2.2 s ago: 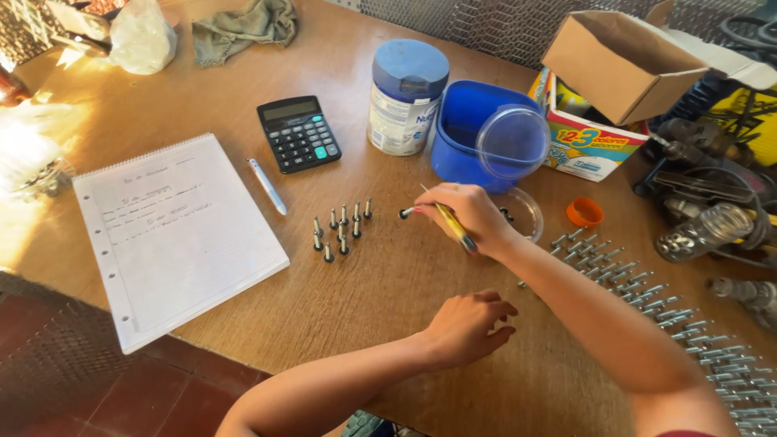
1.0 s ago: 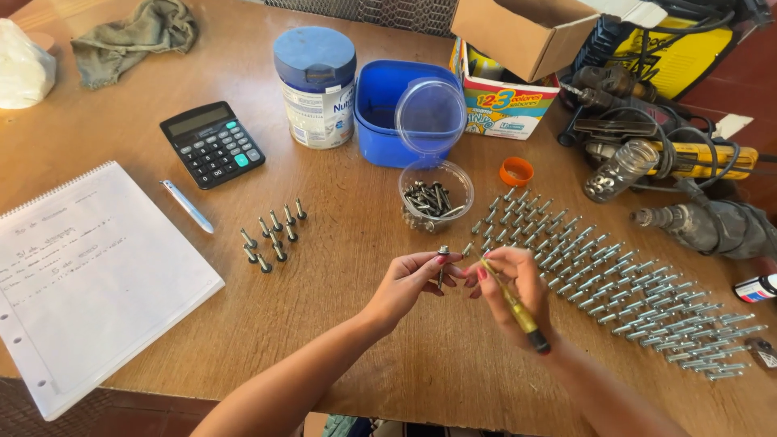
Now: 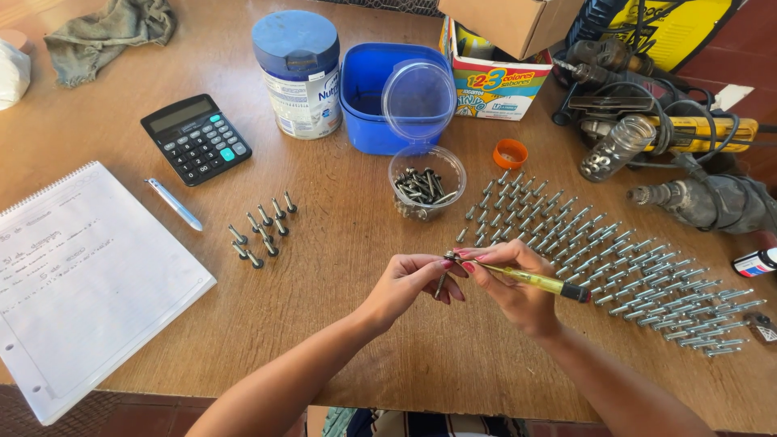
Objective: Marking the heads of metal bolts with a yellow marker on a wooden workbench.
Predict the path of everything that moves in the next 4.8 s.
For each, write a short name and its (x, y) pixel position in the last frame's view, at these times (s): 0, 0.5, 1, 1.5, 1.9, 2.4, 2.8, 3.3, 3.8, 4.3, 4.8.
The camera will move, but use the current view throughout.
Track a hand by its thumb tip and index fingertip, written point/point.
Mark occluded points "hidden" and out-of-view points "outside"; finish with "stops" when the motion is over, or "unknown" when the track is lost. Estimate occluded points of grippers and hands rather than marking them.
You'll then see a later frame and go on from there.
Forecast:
yellow marker-like tool with black end: (532, 279) (526, 288) (525, 288) (524, 289) (522, 293) stops

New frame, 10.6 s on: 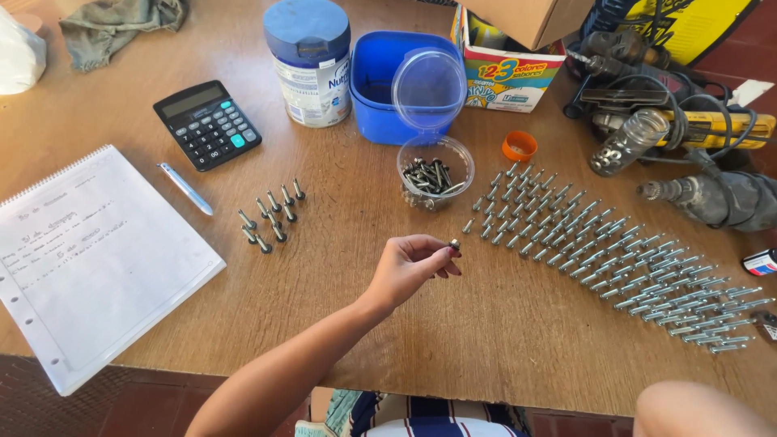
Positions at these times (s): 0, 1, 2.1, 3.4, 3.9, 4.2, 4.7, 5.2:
yellow marker-like tool with black end: hidden (534, 252) (528, 283) (525, 288) stops
right hand: outside (473, 247)/(474, 244) (465, 258)/(478, 265) stops

